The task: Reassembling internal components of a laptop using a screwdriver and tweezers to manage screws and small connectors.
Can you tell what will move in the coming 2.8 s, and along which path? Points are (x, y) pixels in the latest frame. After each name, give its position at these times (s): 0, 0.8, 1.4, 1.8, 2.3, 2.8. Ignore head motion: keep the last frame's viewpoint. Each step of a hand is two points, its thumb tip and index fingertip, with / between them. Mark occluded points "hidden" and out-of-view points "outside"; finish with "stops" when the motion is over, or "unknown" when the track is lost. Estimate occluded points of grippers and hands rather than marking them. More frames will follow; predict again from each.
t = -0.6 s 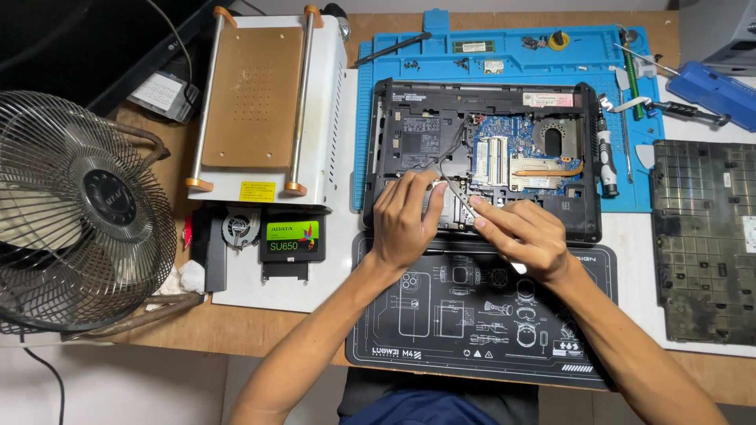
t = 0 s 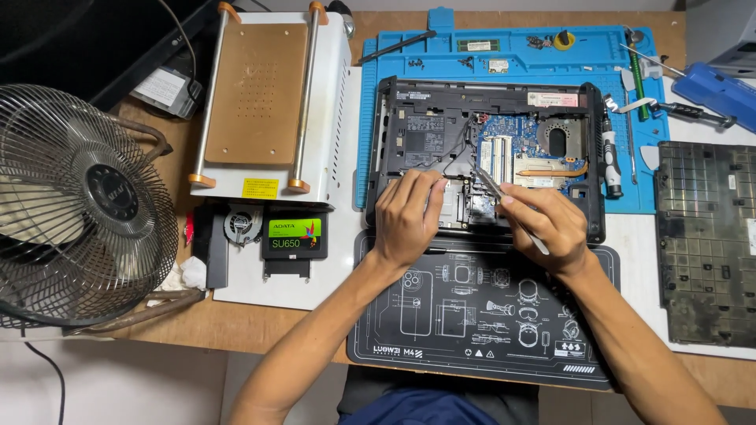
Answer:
right hand: (500, 200)/(497, 200) (501, 188)/(496, 188) (501, 187)/(495, 187) (500, 188)/(496, 187) (499, 188)/(495, 186) (503, 191)/(503, 185)

